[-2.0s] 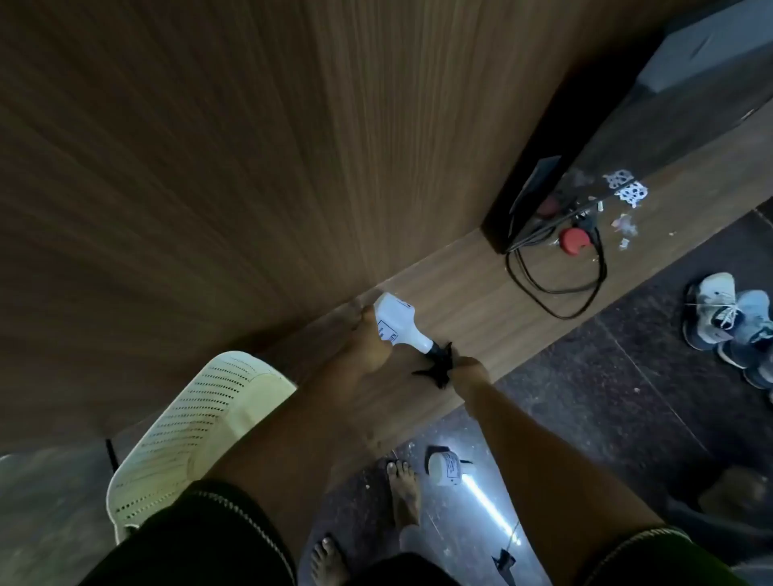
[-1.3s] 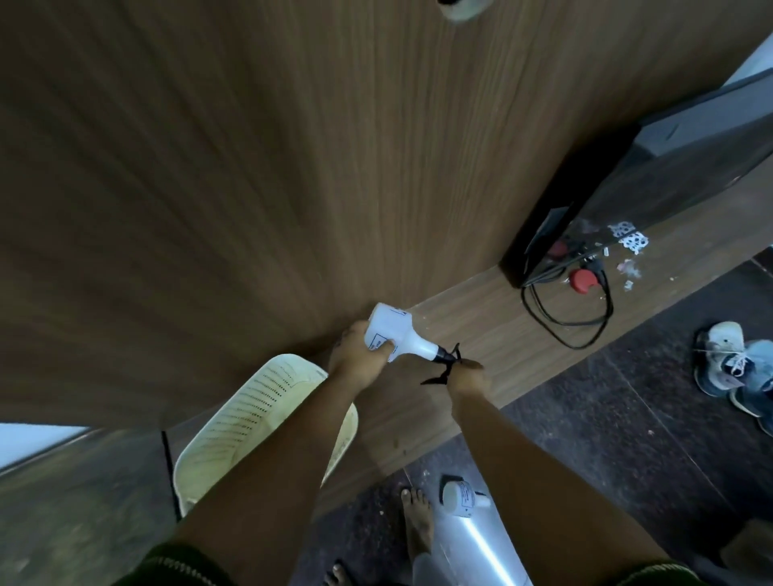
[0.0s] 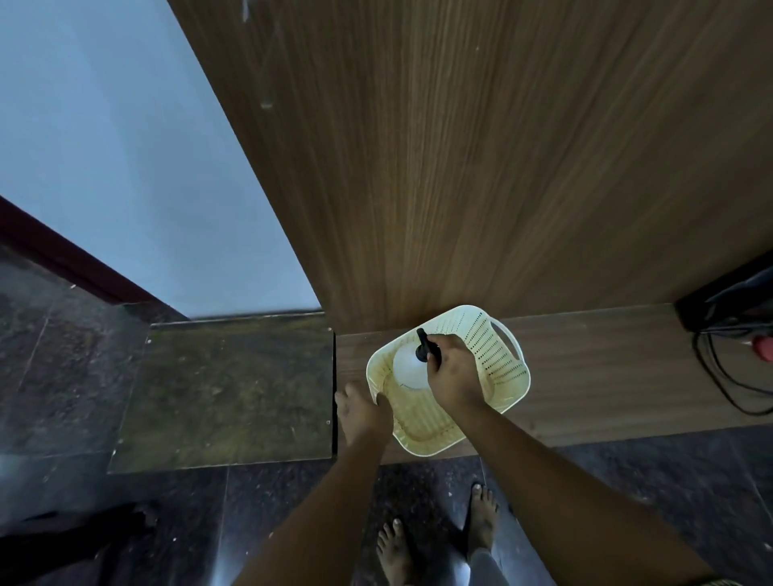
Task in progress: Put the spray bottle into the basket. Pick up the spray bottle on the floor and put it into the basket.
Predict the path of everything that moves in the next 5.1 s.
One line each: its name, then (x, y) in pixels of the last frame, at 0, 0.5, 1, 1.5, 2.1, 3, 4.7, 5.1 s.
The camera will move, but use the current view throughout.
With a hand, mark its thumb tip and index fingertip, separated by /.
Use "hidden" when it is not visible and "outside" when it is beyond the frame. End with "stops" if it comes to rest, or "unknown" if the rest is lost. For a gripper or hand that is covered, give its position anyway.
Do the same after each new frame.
cream plastic basket: (448, 381) (448, 379) (450, 380) (450, 380) (449, 380) (446, 375) (438, 365) (438, 365)
left hand: (380, 396)/(361, 391) (371, 380)/(368, 359) (367, 378)/(371, 356) (371, 378)/(372, 355) (372, 379)/(371, 356) (379, 391)/(362, 364) outside (253, 582)/(233, 567)
right hand: (434, 354)/(426, 345) (428, 360)/(420, 341) (423, 349)/(417, 332) (429, 350)/(413, 336) (422, 346)/(409, 335) (440, 364)/(435, 335) outside (309, 561)/(316, 544)

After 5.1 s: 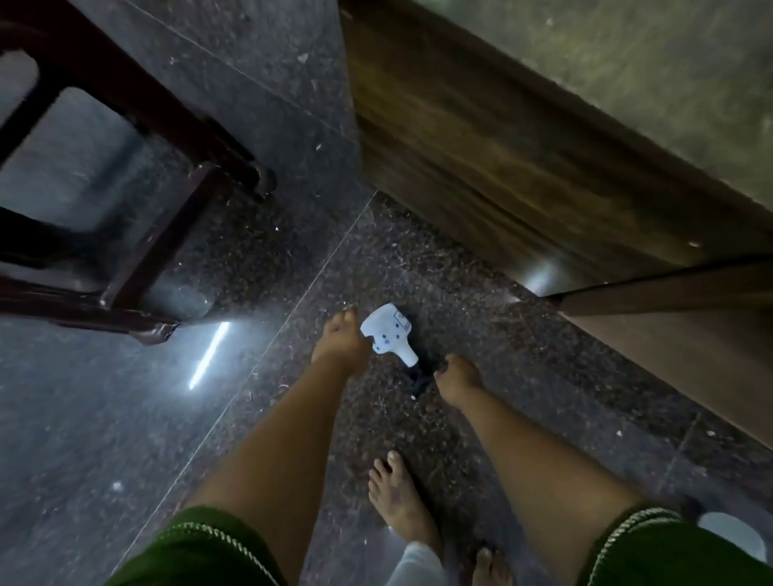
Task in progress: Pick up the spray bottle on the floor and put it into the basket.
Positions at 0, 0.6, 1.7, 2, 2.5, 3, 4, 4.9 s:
white spray bottle with black trigger: (394, 338) (394, 326) hidden hidden hidden outside outside outside
left hand: (368, 338)/(348, 304) (386, 329)/(369, 299) unknown
right hand: (437, 370)/(449, 358) (423, 367)/(422, 367) unknown

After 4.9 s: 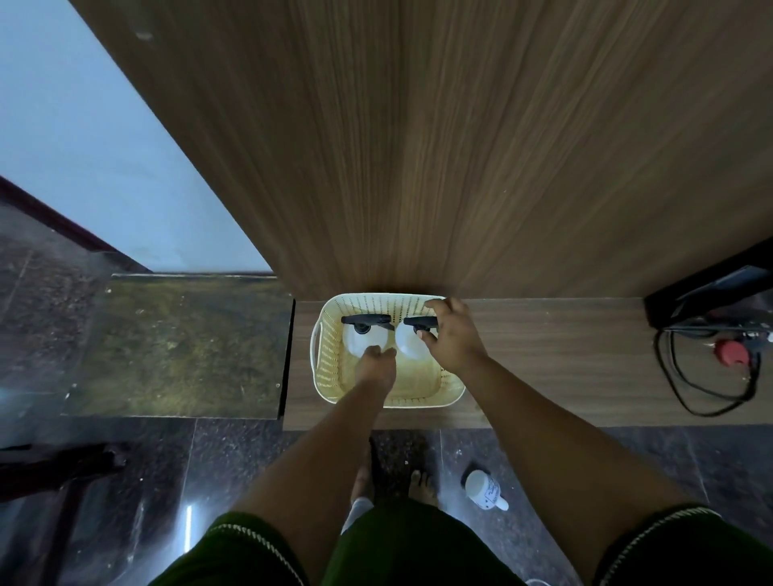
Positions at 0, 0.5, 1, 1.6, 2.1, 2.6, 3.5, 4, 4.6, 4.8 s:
left hand: (391, 349)/(382, 348) (295, 376)/(266, 359) outside outside outside outside outside outside outside outside
right hand: (421, 331)/(428, 304) (346, 341)/(346, 303) (144, 553)/(123, 512) outside outside outside outside outside outside outside

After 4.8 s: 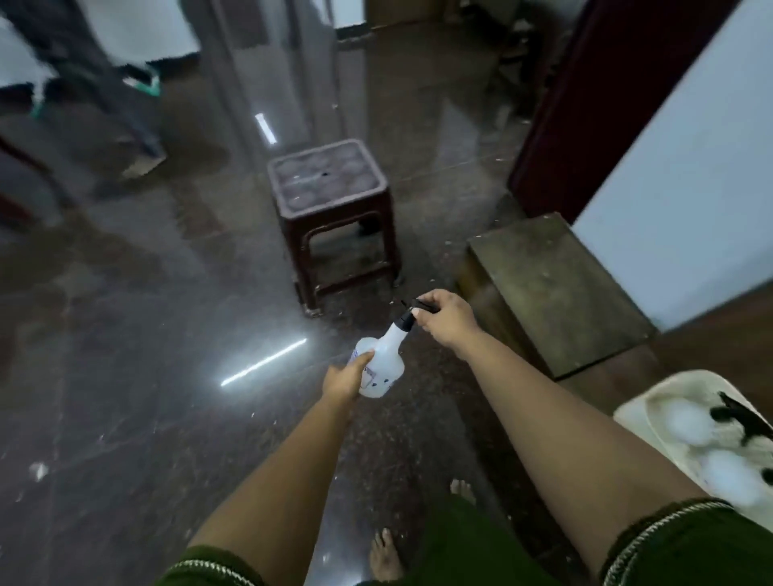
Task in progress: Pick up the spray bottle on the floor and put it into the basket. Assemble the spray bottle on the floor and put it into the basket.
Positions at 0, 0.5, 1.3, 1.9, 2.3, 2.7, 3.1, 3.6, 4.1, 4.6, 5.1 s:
white spray bottle with black trigger: (698, 420) (698, 420) (698, 420) (698, 420) (698, 420) (706, 429) (709, 428) (716, 431) (724, 434) stops
white spray bottle with black trigger: (382, 359) (615, 385) (712, 446) (680, 434) (679, 432) (684, 441) (677, 433) (674, 436) (677, 442) stops
left hand: (376, 351)/(360, 368) (618, 378)/(586, 385) (704, 425)/(707, 436) (686, 402)/(678, 409) (747, 396)/outside (742, 407)/(738, 410) (740, 402)/(736, 405) (737, 411)/(754, 402) outside outside outside
right hand: (414, 312)/(416, 306) (700, 361)/(701, 359) (763, 441)/(766, 438) (705, 435)/(710, 436) (703, 437)/(705, 435) (716, 450)/(707, 444) (706, 442)/(697, 434) (694, 452)/(719, 433) (751, 458)/outside outside outside

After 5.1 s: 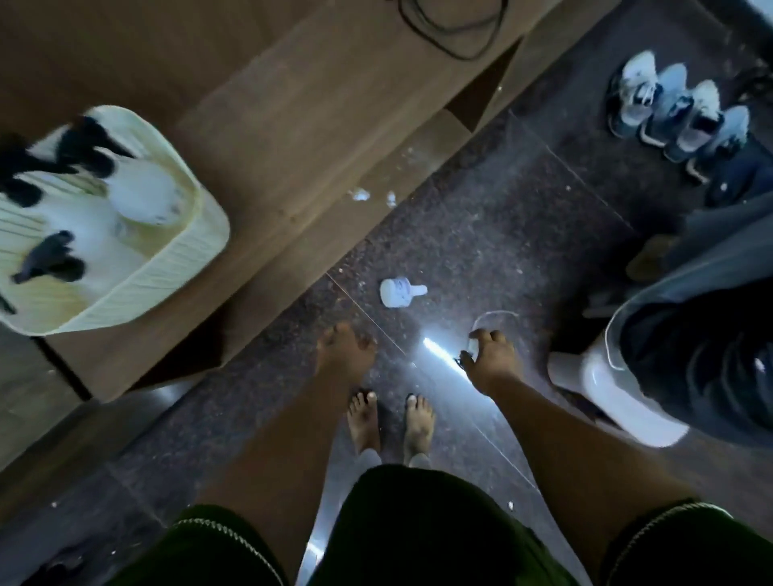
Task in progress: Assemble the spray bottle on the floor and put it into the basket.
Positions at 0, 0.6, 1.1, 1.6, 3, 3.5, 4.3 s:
white spray bottle body with blue print: (400, 292) (400, 292) (401, 289) (391, 282) (387, 292) (380, 291) (374, 283)
black spray head with tube: (469, 356) (469, 356) (452, 344) (454, 322) (468, 331) (458, 332) (447, 304)
left hand: (373, 340)/(346, 324) (405, 316)/(383, 301) (413, 284)/(391, 281) (389, 274)/(383, 278) (383, 285)/(381, 286) (376, 284)/(372, 287) (367, 276)/(369, 275)
right hand: (462, 353)/(474, 336) (450, 373)/(462, 349) (444, 349)/(449, 338) (460, 310)/(462, 307) (469, 322)/(460, 312) (460, 324)/(450, 313) (433, 306)/(440, 298)

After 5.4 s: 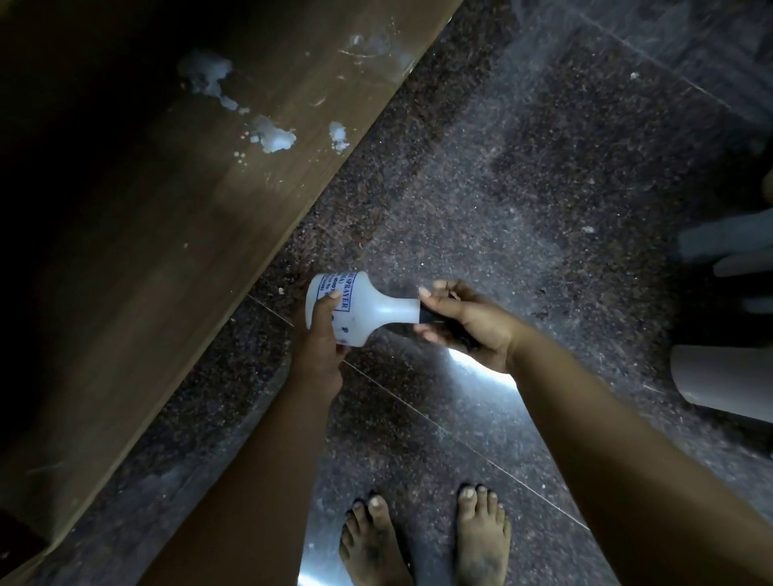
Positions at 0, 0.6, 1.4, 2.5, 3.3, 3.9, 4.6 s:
white spray bottle body with blue print: (354, 308) (387, 331) (389, 315) hidden hidden hidden hidden
black spray head with tube: (447, 321) (467, 266) (445, 233) hidden hidden hidden hidden
left hand: (336, 295)/(331, 285) (366, 327)/(384, 319) (358, 307)/(385, 304) unknown
right hand: (424, 286)/(418, 293) (416, 263)/(430, 277) (429, 248)/(414, 253) unknown

